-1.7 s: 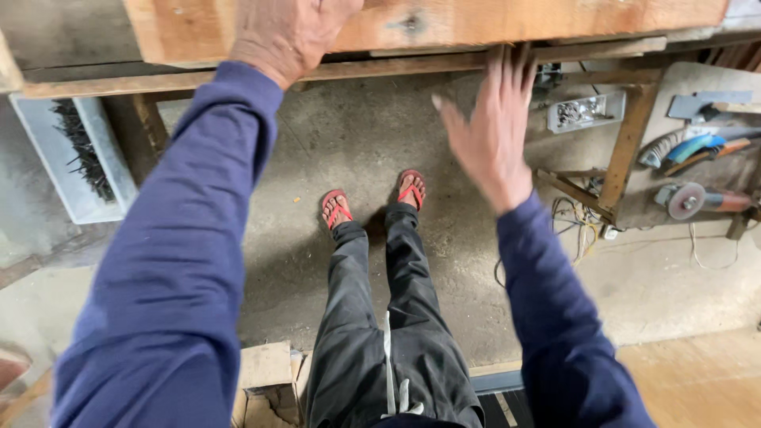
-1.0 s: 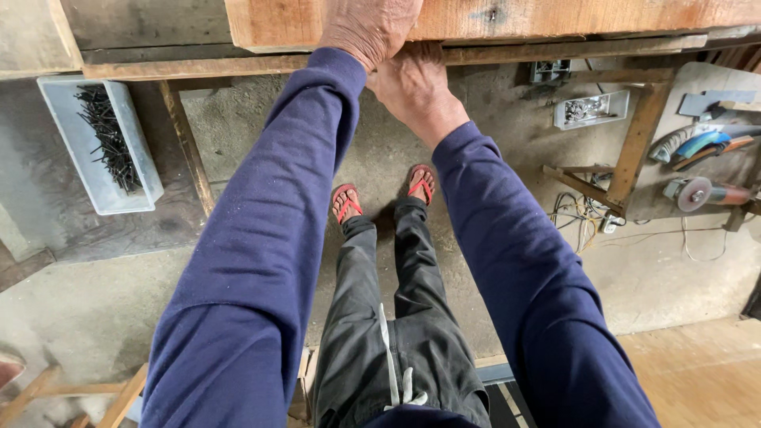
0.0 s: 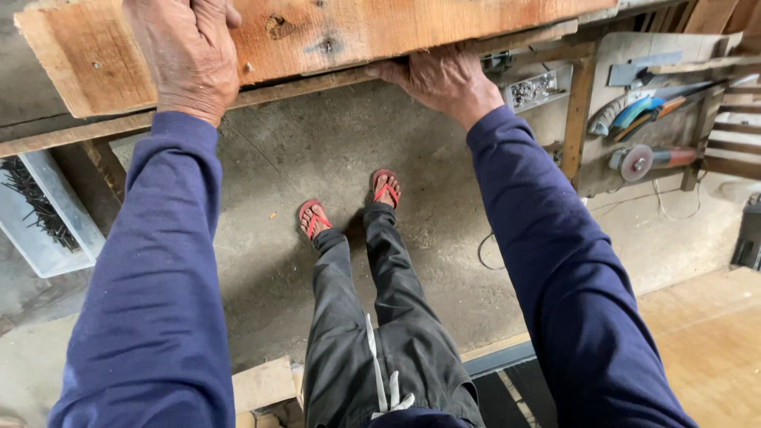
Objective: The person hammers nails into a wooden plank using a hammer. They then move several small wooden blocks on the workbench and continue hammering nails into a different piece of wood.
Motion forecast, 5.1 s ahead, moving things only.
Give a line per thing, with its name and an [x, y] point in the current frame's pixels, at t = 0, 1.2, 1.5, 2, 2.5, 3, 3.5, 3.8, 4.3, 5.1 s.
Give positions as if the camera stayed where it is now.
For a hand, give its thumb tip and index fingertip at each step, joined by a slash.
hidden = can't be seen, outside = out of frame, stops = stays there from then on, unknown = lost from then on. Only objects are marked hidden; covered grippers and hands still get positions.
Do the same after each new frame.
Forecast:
orange wooden plank with attached blocks: [321, 36] [328, 8] outside outside outside outside outside outside [356, 4] [368, 2]
claw hammer: hidden outside [434, 110] [415, 116] [419, 102] [427, 101] [439, 93] [470, 70] [431, 78] [460, 130]
left hand: outside/[218, 7] outside outside outside outside outside outside outside outside [382, 51]/outside
right hand: [374, 70]/[392, 28] outside/[591, 1] [430, 180]/[435, 182] [391, 181]/[396, 188] [392, 170]/[393, 177] [406, 160]/[400, 174] [413, 151]/[406, 163] [419, 139]/[416, 147] [415, 142]/[409, 159] [437, 198]/[423, 201]

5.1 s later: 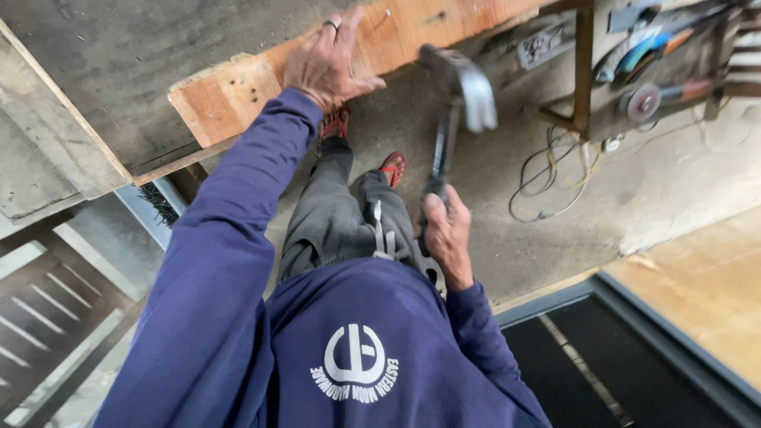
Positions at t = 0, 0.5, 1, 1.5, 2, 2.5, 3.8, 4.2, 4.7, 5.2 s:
orange wooden plank with attached blocks: [366, 50] [366, 68] [368, 60] [365, 60] [370, 56] [370, 56] [370, 56] [353, 72] [344, 63] [340, 60]
claw hammer: [445, 140] [522, 95] [632, 76] [481, 93] [450, 111] [444, 88] [464, 80] [452, 108] [441, 111] [449, 104]
bunch of dark nails: [328, 27] [328, 34] [322, 26] [315, 24] [302, 43] [345, 92] [338, 85] [269, 58] [267, 40] [268, 40]
single steel nail: hidden hidden hidden hidden hidden [344, 69] [354, 71] [348, 95] hidden hidden
left hand: [382, 85]/[355, 9] [329, 25]/[330, 22] [324, 24]/[325, 17] [325, 25]/[319, 12] [280, 8]/[291, 11] [321, 49]/[331, 69] [353, 71]/[351, 61] [268, 37]/[262, 30] [265, 30]/[257, 23] [266, 23]/[264, 16]
right hand: [432, 194]/[425, 196] [473, 155]/[466, 165] [493, 162]/[483, 125] [429, 151]/[426, 158] [423, 163]/[425, 176] [449, 158]/[449, 166] [452, 165]/[454, 172] [434, 167]/[438, 170] [410, 169]/[419, 175] [422, 156]/[432, 163]

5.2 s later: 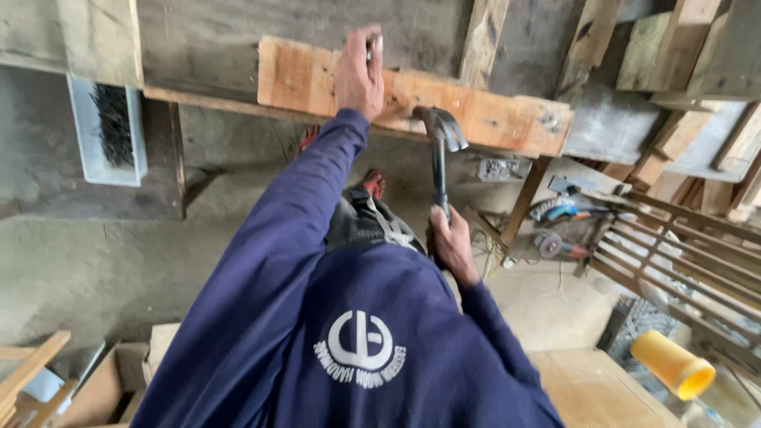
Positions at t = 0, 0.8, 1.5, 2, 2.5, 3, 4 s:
orange wooden plank with attached blocks: [414, 101] [459, 96] [556, 104] outside outside outside outside
claw hammer: [439, 172] outside outside stops
bunch of dark nails: [370, 51] [395, 53] hidden hidden hidden outside outside
left hand: [378, 40]/[378, 33] [406, 43]/[402, 35] [445, 61]/[446, 59] outside outside outside outside
right hand: [438, 206]/[439, 215] [527, 39]/[545, 9] [554, 112]/[541, 102] outside outside outside outside

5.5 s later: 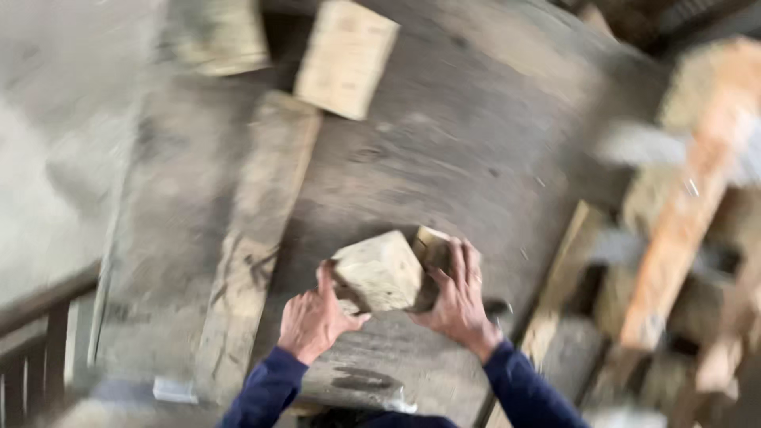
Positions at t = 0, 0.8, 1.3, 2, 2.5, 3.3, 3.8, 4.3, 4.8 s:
pale stamped wooden block: [378, 271] [349, 279] [349, 279] [349, 279] [349, 279] [349, 279] [304, 245] [314, 336] [310, 330]
gray-brown wooden block: [434, 256] [410, 315] [389, 314] [421, 400] outside [426, 398] stops
light tan wooden block: [345, 59] hidden hidden [356, 421] [378, 409] [384, 355] stops
dark-stained wooden block: [220, 33] [220, 33] [220, 33] [220, 33] [220, 33] [220, 33] [220, 33] [127, 50] [142, 48]
pale grayish wooden block: hidden hidden hidden hidden hidden hidden [147, 77] [147, 77] outside
right hand: [409, 309]/[430, 261] [412, 372]/[428, 320] [404, 385]/[416, 329] outside outside outside [288, 306]/[278, 251] [264, 313]/[253, 266] outside

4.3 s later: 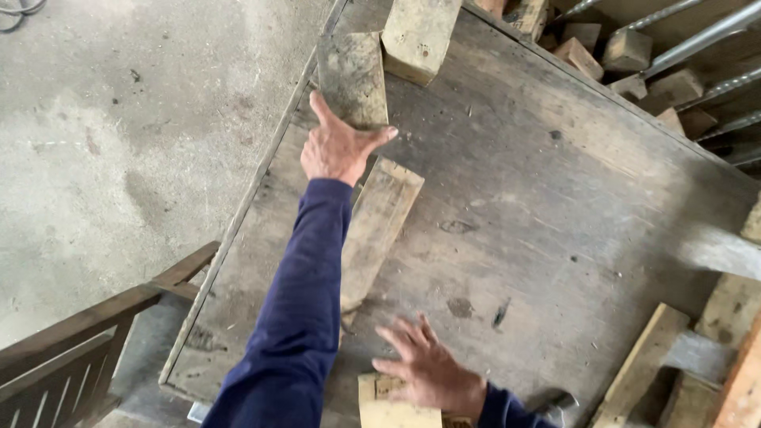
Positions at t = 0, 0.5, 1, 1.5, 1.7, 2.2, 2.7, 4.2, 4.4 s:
pale stamped wooden block: [398, 404] [387, 389] [387, 389] [387, 389] [387, 389] [382, 400] outside outside outside
dark-stained wooden block: [353, 78] [363, 78] [363, 47] [408, 230] [417, 331] [429, 390] stops
pale grayish wooden block: [420, 33] [401, 29] [502, 259] [452, 337] [438, 369] [487, 419] stops
left hand: [392, 131]/[307, 94] [392, 134]/[305, 97] [391, 105]/[305, 68] [391, 286]/[328, 228] [405, 356]/[360, 304] outside/[366, 416] outside outside outside
right hand: [389, 388]/[387, 328] [386, 28]/outside [482, 281]/[498, 237] [432, 384]/[480, 332] [428, 415]/[468, 355] outside outside outside outside

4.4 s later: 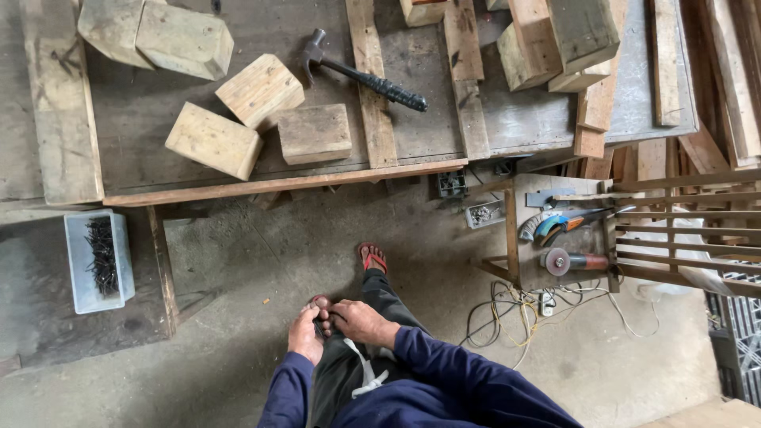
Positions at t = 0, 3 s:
right hand: [334, 319]/[331, 315] [312, 150]/[341, 131]

